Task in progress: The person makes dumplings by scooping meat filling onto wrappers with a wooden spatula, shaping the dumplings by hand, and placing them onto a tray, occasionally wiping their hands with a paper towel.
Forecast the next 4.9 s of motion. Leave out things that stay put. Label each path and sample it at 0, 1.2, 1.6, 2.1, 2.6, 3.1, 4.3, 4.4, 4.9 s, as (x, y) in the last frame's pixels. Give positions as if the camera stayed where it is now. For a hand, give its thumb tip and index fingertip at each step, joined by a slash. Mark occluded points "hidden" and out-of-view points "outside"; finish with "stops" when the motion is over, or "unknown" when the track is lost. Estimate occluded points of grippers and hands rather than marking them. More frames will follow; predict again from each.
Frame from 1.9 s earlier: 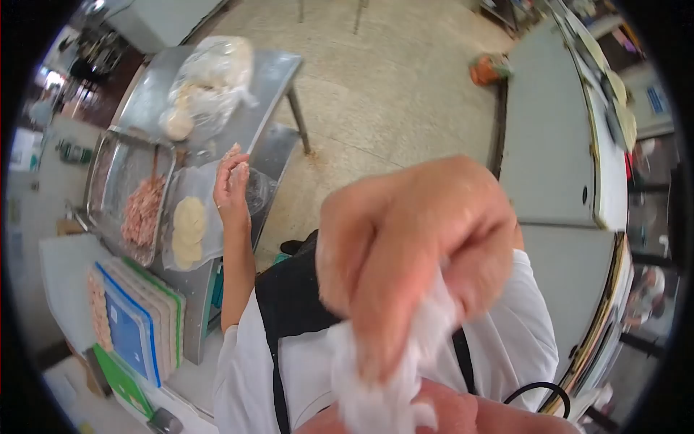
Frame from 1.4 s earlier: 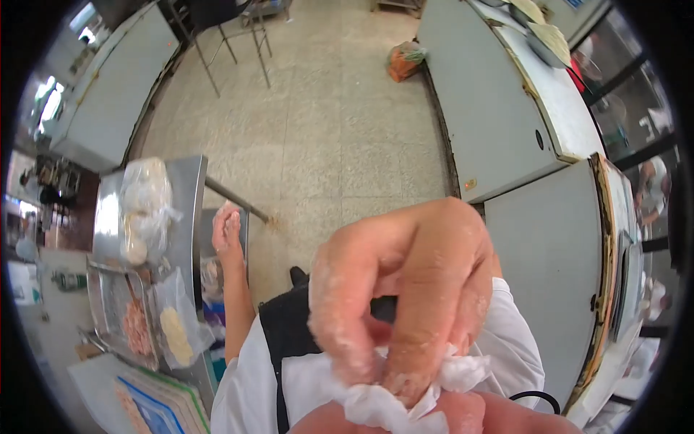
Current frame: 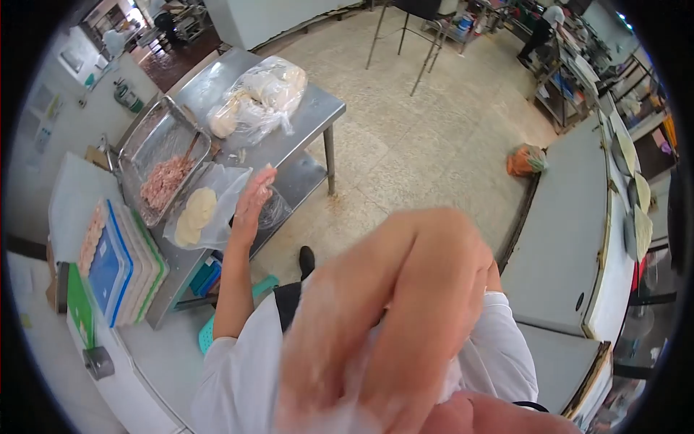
white paper towel: (363, 396) (69, 277) (84, 168) (90, 208) (86, 249) (84, 261) hidden hidden hidden
left hand: (262, 190)/(269, 169) (145, 282)/(153, 271) unknown
right hand: (440, 388)/(388, 410) (71, 289)/(58, 316) (83, 159)/(70, 214) (92, 174)/(84, 191) (90, 239)/(77, 238) (84, 250)/(78, 255) (247, 104)/(253, 102) (219, 105)/(223, 101) (184, 142)/(185, 142)

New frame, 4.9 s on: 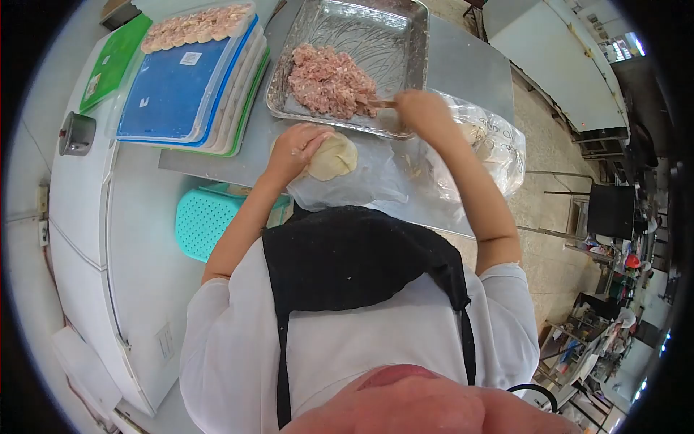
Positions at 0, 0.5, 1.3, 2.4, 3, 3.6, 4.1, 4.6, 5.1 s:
wooden spatula: (382, 104) (371, 113) (361, 114) (338, 73) (344, 100) (387, 93) (365, 118) (338, 88) (345, 113)
round dumpling wrapper: (322, 142) (298, 119) (270, 95) (302, 73) (312, 91) (318, 86) (327, 101) (241, 84) (186, 50)
left hand: (326, 137)/(328, 130) (284, 101)/(293, 94) (254, 84)/(262, 73) (271, 43)/(308, 43) (331, 109)/(336, 76) (336, 98)/(331, 61) (347, 116)/(334, 88) (259, 102)/(254, 77) (184, 60)/(181, 26)
right hand: (405, 103)/(403, 101) (392, 110)/(405, 112) (363, 112)/(377, 112) (385, 98)/(383, 87) (379, 117)/(373, 107) (420, 111)/(414, 103) (418, 133)/(415, 117) (372, 105)/(367, 88) (354, 134)/(356, 123)

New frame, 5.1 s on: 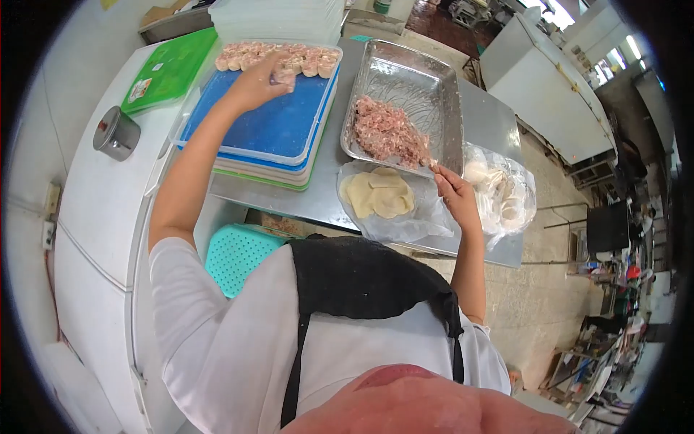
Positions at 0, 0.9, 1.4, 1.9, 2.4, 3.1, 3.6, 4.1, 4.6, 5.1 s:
wooden spatula: (423, 158) (428, 166) (437, 164) (448, 172) (413, 146) (417, 126) (459, 127) (436, 150) (444, 143) (446, 146)
round dumpling wrapper: (283, 76) (308, 79) (322, 81) stops
round dumpling wrapper: hidden hidden (381, 184) (362, 162) (356, 118) (380, 118) (405, 118) (402, 137) stops
left hand: (286, 85)/(287, 51) (382, 114)/(388, 94) (387, 181)/(386, 175) (359, 145)/(359, 140) (349, 104)/(352, 98) (364, 88)/(389, 91) (414, 97)/(403, 86) (422, 149)/(426, 136) (421, 144)/(412, 126) (430, 146)/(422, 131)
right hand: (436, 175)/(433, 167) (442, 169)/(448, 170) (447, 165)/(453, 165) (469, 168)/(470, 169) (426, 152)/(424, 156) (438, 150)/(436, 140) (474, 142)/(464, 134) (456, 159)/(446, 152) (465, 153)/(460, 148) (477, 156)/(470, 146)

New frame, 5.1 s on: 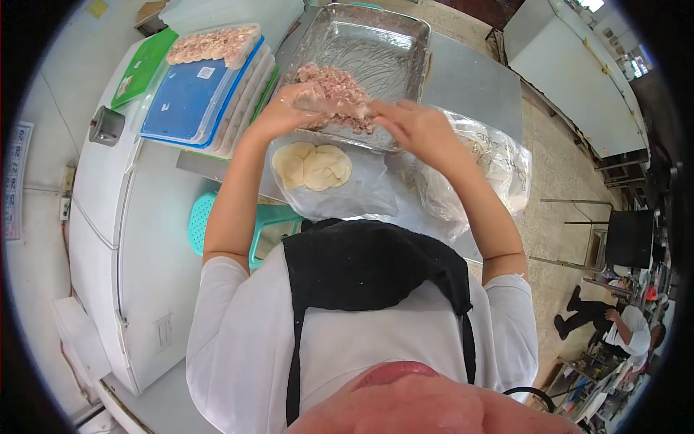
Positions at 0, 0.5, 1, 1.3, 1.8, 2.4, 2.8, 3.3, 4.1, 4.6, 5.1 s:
wooden spatula: (336, 107) (310, 99) (314, 115) (319, 123) (376, 119) (377, 138) (376, 122) (350, 110) (334, 91) (338, 96) (346, 132)
round dumpling wrapper: (307, 101) (233, 89) (191, 69) (211, 64) hidden hidden hidden (209, 63) stops
round dumpling wrapper: hidden hidden hidden hidden hidden (320, 165) (306, 146) (284, 115) (310, 97) (302, 96) (277, 84)
left hand: (324, 109)/(322, 93) (254, 102)/(256, 84) (201, 69)/(200, 42) (224, 63)/(222, 27) (236, 100)/(247, 69) (316, 161)/(319, 151) (298, 142)/(305, 135) (273, 101)/(283, 94) (288, 69)/(312, 67) (269, 69)/(309, 68) (286, 84)/(276, 62)
right hand: (383, 116)/(381, 104) (333, 112)/(333, 98) (319, 126)/(324, 119) (325, 135)/(327, 132) (393, 120)/(402, 123) (398, 136)/(400, 137) (399, 121)/(408, 124) (366, 111)/(370, 124) (342, 108)/(344, 109) (369, 113)/(369, 100) (361, 128)/(376, 133)

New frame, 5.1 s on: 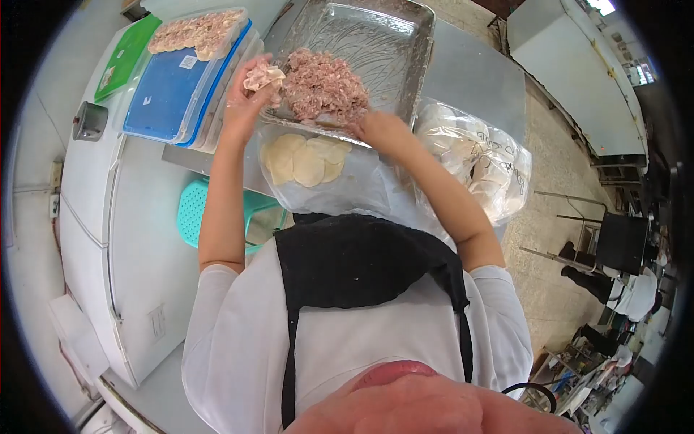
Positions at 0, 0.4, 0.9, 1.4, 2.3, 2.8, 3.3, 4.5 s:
wooden spatula: (338, 126) (329, 106) (357, 101) (307, 108) (290, 128) (323, 126) (351, 133) (324, 120)
round dumpling wrapper: (264, 78) (294, 104) (299, 101) (273, 104) (163, 64) (190, 57) hidden hidden
left hand: (274, 79)/(263, 53) (315, 116)/(319, 87) (311, 101)/(307, 89) (287, 122)/(286, 97) (167, 72)/(166, 55) (193, 59)/(194, 21) (298, 151)/(308, 137) (242, 86)/(254, 75)
right hand: (355, 122)/(371, 127) (362, 116)/(356, 108) (373, 109)/(372, 103) (354, 117)/(354, 99) (290, 145)/(304, 134) (334, 140)/(343, 129) (375, 137)/(381, 138) (339, 123)/(348, 127)

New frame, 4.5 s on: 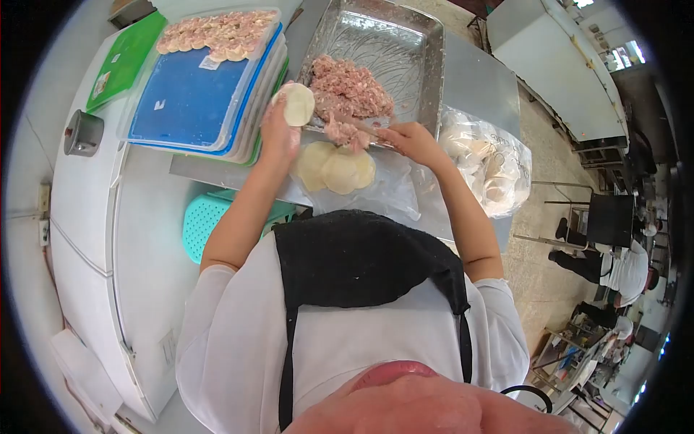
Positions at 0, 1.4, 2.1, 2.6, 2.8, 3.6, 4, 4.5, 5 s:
wooden spatula: (365, 128) (358, 102) (367, 88) (379, 102) (409, 91) (387, 132) (381, 115) (384, 124) (325, 103)
round dumpling wrapper: (296, 104) (339, 95) (319, 84) (348, 98) (356, 99) (370, 130) (345, 115) (359, 120) (276, 96)
left hand: (283, 91)/(293, 80) (292, 69)/(329, 68) (304, 59)/(323, 58) (365, 111)/(359, 86) (371, 113)/(369, 83) (383, 145)/(387, 120) (362, 122)/(352, 108) (372, 131)/(365, 108) (297, 118)/(297, 82)
right hand: (382, 131)/(387, 134) (379, 114)/(378, 99) (394, 106)/(393, 93) (411, 119)/(407, 105) (436, 112)/(432, 99) (419, 141)/(407, 131) (406, 120)/(408, 113) (423, 135)/(411, 125) (372, 124)/(368, 98)

